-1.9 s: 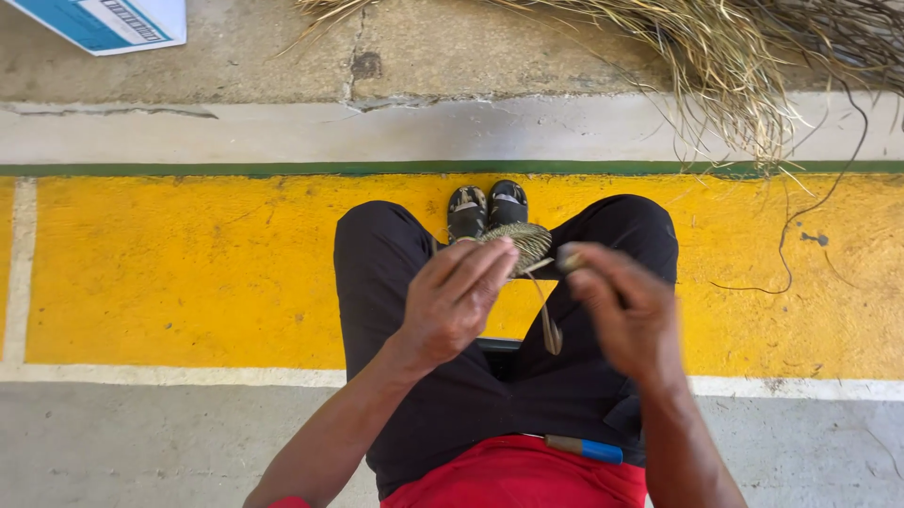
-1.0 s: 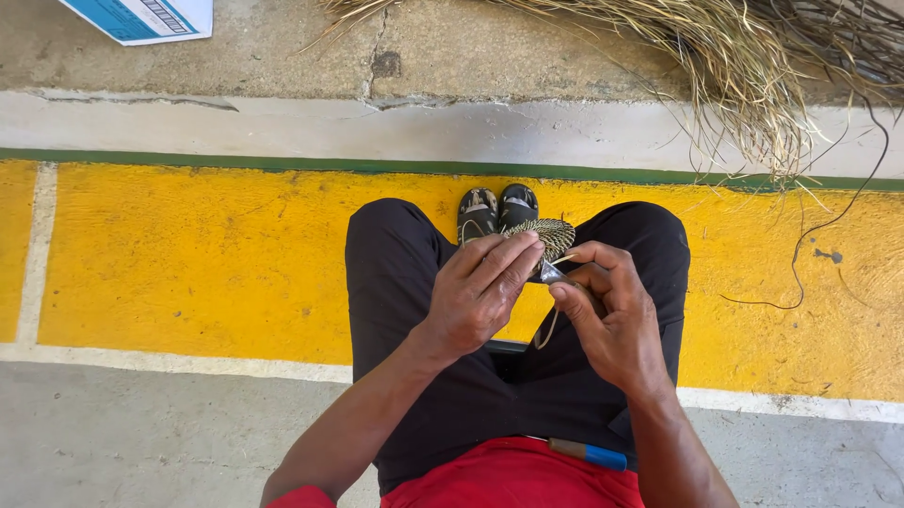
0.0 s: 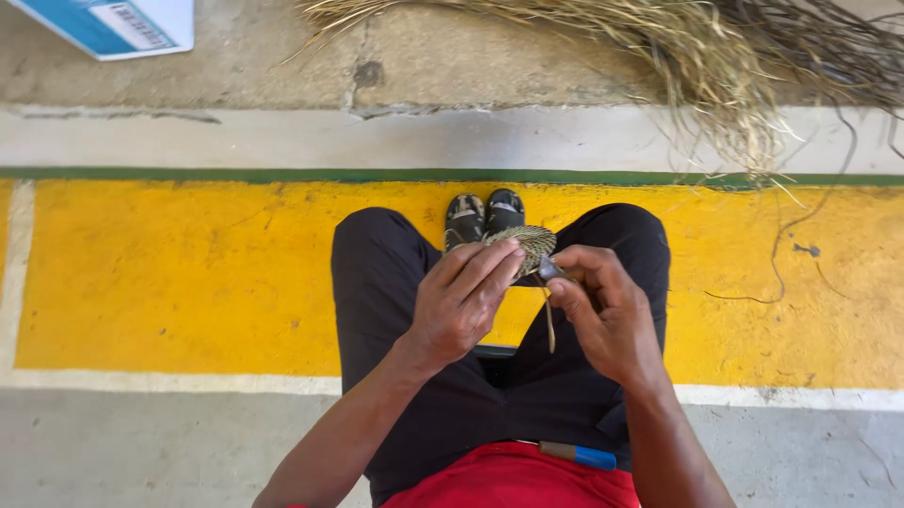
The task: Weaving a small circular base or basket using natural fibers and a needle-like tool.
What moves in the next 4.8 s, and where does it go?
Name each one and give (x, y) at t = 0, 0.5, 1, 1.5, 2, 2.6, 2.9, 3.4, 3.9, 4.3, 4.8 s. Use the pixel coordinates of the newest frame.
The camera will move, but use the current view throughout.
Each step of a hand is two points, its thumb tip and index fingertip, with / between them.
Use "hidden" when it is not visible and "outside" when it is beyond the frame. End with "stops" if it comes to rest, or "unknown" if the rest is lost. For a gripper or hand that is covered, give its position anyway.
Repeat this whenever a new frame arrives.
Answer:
small round woven base: (521, 250) (521, 231) (489, 224) (500, 210) (500, 208) (510, 207) (507, 207) stops
small wooden-handled knife: (555, 272) (592, 252) (544, 105) (530, 74) (552, 69) stops
bundle of dark fibers: (819, 42) (819, 42) (819, 42) (819, 42) (819, 42) outside outside outside outside outside (698, 16)
left hand: (504, 277)/(518, 250) (491, 261)/(510, 234) (467, 222)/(467, 211) (479, 205)/(481, 198) stops
right hand: (559, 282)/(564, 258) (589, 276)/(589, 253) (541, 119)/(541, 96) (531, 95)/(529, 67) (627, 55)/(649, 29) (689, 31)/(699, 29) outside (539, 60)/(546, 30) (603, 108)/(602, 96) (862, 91)/(858, 82) (705, 153)/(707, 149)

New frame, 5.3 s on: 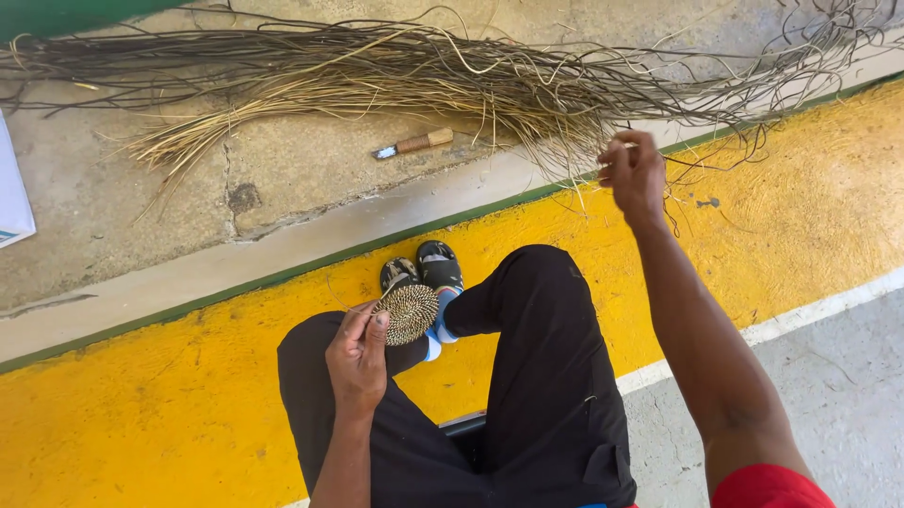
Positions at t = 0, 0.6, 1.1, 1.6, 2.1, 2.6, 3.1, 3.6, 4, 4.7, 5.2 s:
small round woven base: (407, 313) (408, 310) (407, 310) (407, 311) (397, 315) (326, 198) (326, 170) (300, 166) stops
bundle of dark fibers: (523, 71) (520, 72) (518, 77) (523, 72) (504, 68) (481, 72) (457, 75) (455, 80) (441, 85) stops
single long fiber strand: hidden hidden hidden hidden hidden hidden hidden hidden (451, 123) (433, 148) (449, 162)
left hand: (383, 315)/(383, 300) (385, 312)/(382, 300) (384, 313)/(382, 299) (384, 314)/(381, 301) (382, 317)/(383, 305) (325, 190)/(325, 187) (323, 157)/(313, 157) (377, 112)/(381, 114) (367, 92)/(371, 99) (391, 133)/(391, 131) (389, 147)/(388, 146)
right hand: (612, 143)/(613, 134) (612, 144)/(613, 134) (669, 108)/(665, 99) (633, 86)/(625, 87) (601, 85)/(595, 88) (608, 61)/(608, 72) (619, 90)/(622, 100) (612, 146)/(617, 152) (594, 167)/(596, 169) (559, 134)/(550, 140) (505, 158)/(499, 154)

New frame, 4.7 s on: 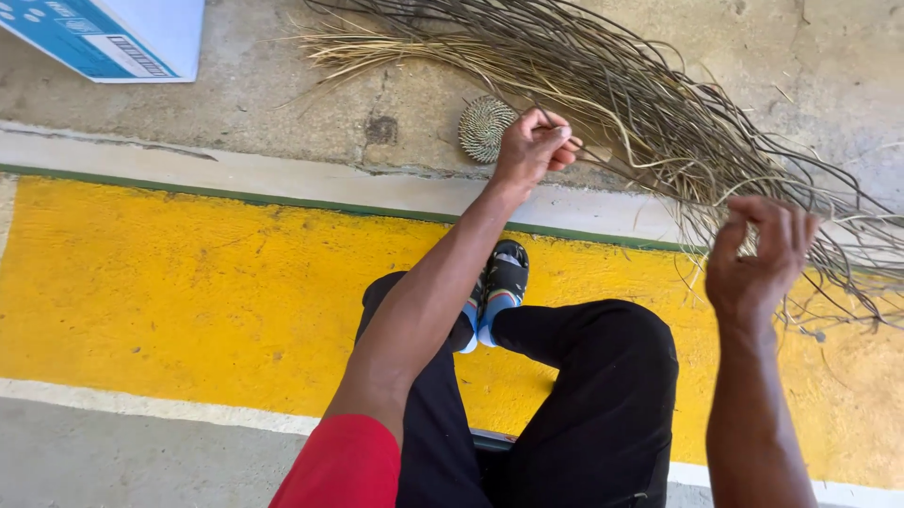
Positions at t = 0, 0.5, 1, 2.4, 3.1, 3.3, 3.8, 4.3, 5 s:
single long fiber strand: (600, 161) (610, 183) (599, 182) (605, 165) (624, 206) (588, 173) (597, 166) (599, 197) (605, 205)
left hand: (567, 127)/(567, 124) (554, 139)/(553, 137) (555, 142)/(556, 137) (595, 160)/(591, 153) (598, 176)/(602, 173) (595, 168)/(602, 163) (559, 90)/(564, 95) (560, 139)/(571, 131) (536, 164)/(552, 142)
right hand: (749, 211)/(735, 213) (677, 209)/(672, 202) (654, 134)/(645, 129) (636, 144)/(638, 150) (728, 109)/(725, 112) (684, 142)/(694, 121) (647, 237)/(643, 227) (700, 257)/(706, 252) (743, 249)/(739, 251)

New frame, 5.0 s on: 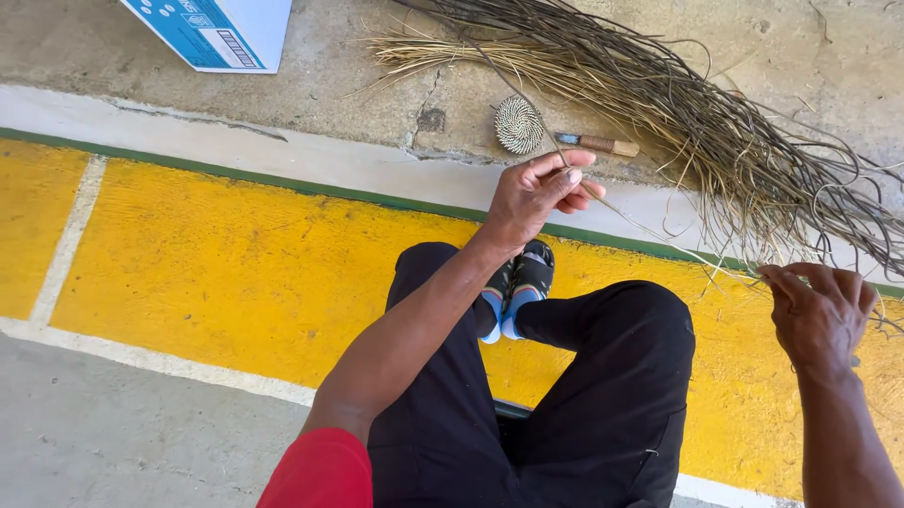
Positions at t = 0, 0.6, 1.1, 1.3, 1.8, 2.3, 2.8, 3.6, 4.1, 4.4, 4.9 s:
single long fiber strand: (636, 226) (672, 264) (675, 341) (575, 307) (497, 283) (512, 435) (503, 438) (494, 381) (483, 311) (514, 303) (345, 434)
left hand: (575, 173)/(590, 157) (597, 197)/(606, 196) (617, 324)/(630, 326) (446, 287)/(464, 292) (296, 272)/(305, 280) (180, 349)/(179, 355) (202, 320)/(221, 318) outside/(39, 436) (131, 308)/(158, 315) (175, 308)/(180, 316) (608, 296)/(610, 272)
right hand: (773, 281)/(769, 283) (886, 362)/(896, 314) (763, 362)/(724, 363) (795, 331)/(769, 333) (778, 264)/(760, 270) (853, 231)/(830, 241) (817, 320)/(801, 326) unknown

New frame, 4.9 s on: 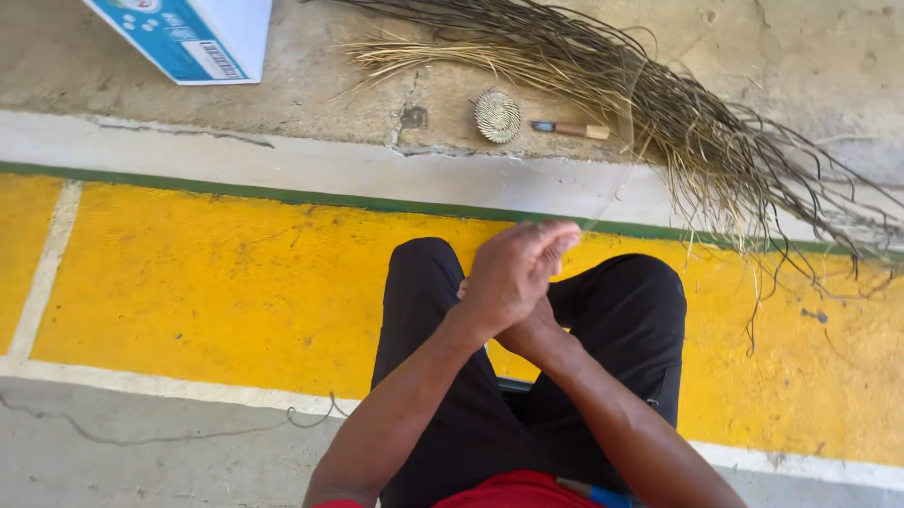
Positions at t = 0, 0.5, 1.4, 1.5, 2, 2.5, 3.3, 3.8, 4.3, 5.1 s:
single long fiber strand: (339, 409) (483, 331) (524, 297) (528, 291) (521, 285) (556, 239) (536, 241) (552, 244) (542, 265) (527, 262)
left hand: (569, 244)/(569, 224) (522, 255)/(534, 263) (469, 300)/(470, 295) (463, 297)/(466, 300) (555, 218)/(564, 224) (538, 198)/(548, 176) (518, 248)/(531, 253) (506, 272)/(516, 277) (505, 282)/(515, 283) (507, 275)/(516, 274)
right hand: (477, 306)/(481, 284) (572, 240)/(552, 235) (801, 158)/(791, 157) (804, 155)/(790, 161) (494, 287)/(487, 285) (598, 195)/(582, 197) (572, 201)/(556, 201) (635, 169)/(616, 167) (593, 208)/(570, 215) (557, 234)/(537, 224)

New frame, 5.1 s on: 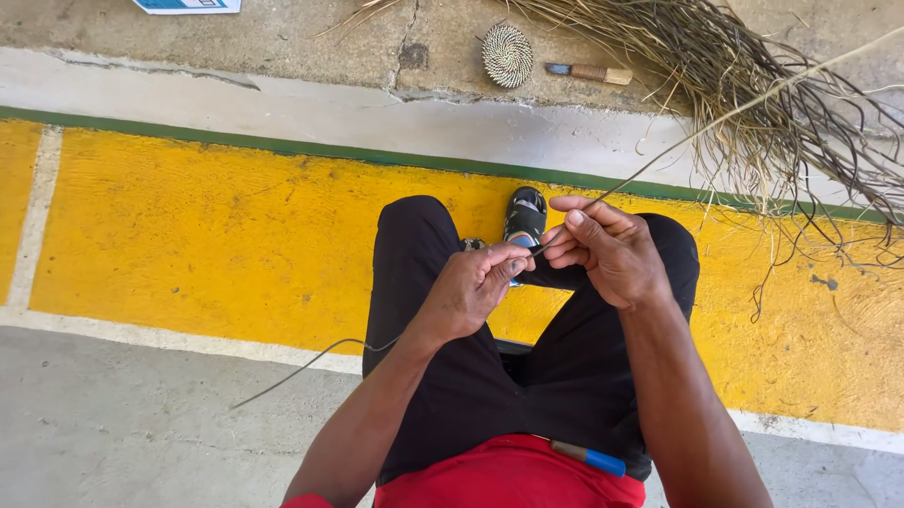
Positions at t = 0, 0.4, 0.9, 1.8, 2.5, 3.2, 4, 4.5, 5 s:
small round woven base: (507, 56) (507, 56) (507, 56) (507, 56) (507, 56) (507, 56) (508, 92) (619, 153) (661, 173)
bundle of dark fibers: (706, 45) (706, 45) (706, 45) (706, 45) (706, 45) (706, 45) (759, 42) (732, 61) (704, 68)
single long fiber strand: (544, 247) (531, 250) (534, 261) (548, 272) (614, 178) hidden hidden hidden hidden
left hand: (522, 262)/(531, 259) (511, 266)/(514, 252) (497, 278)/(502, 278) (457, 312)/(464, 331) (411, 256)/(418, 255) unknown
right hand: (579, 217)/(557, 204) (574, 217)/(553, 204) (592, 214)/(572, 203) (626, 191)/(608, 177) outside (760, 134)/(760, 127) (887, 210)/(901, 194) (762, 218)/(792, 188) (760, 231)/(774, 203)

